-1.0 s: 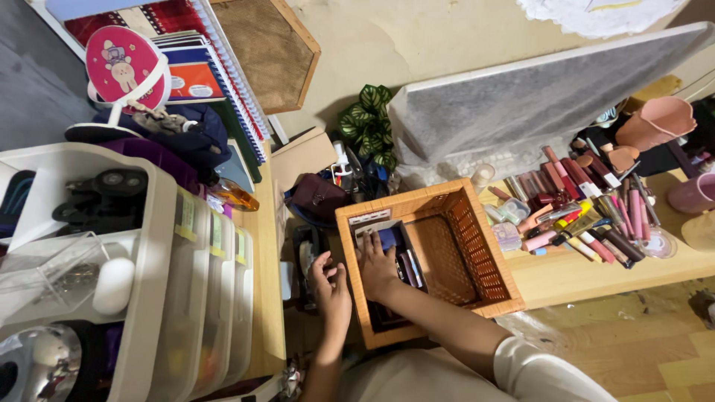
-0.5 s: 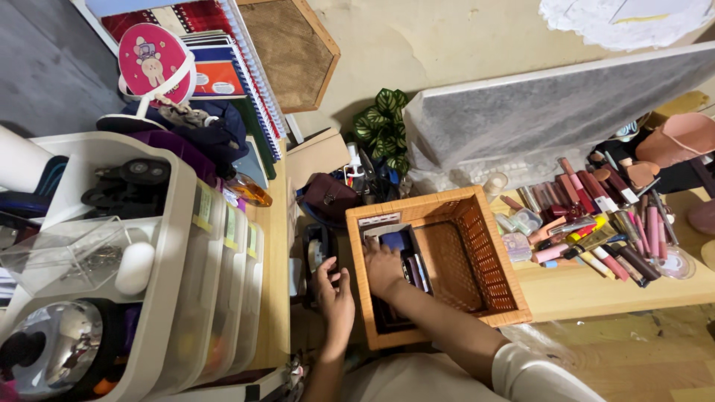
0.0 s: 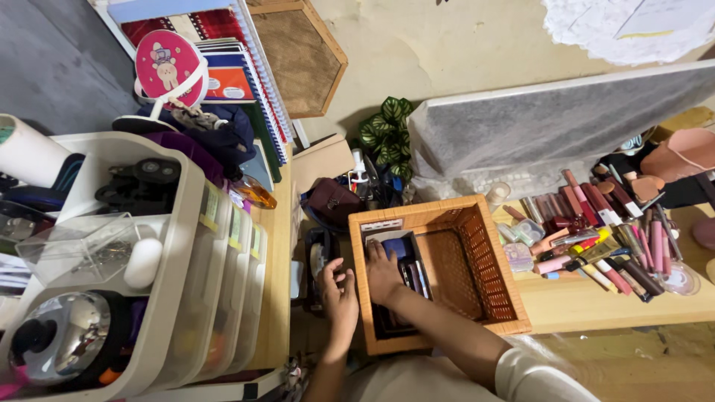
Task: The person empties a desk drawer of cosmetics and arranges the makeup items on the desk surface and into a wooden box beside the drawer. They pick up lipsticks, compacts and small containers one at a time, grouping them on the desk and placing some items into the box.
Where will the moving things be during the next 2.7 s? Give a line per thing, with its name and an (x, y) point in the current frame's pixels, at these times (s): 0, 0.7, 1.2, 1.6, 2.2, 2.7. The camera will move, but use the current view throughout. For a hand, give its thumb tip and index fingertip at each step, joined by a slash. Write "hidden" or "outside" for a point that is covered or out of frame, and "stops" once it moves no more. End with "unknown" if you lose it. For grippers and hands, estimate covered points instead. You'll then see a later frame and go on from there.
left hand: (351, 270)/(341, 260) (364, 272)/(356, 259) (365, 269)/(354, 255) (408, 247)/(403, 235) (532, 263)/(533, 252) (561, 253)/(560, 247)
right hand: (360, 278)/(361, 252) (404, 262)/(420, 261) (400, 257)/(415, 247) (471, 255)/(466, 245) (634, 282)/(620, 276) outside

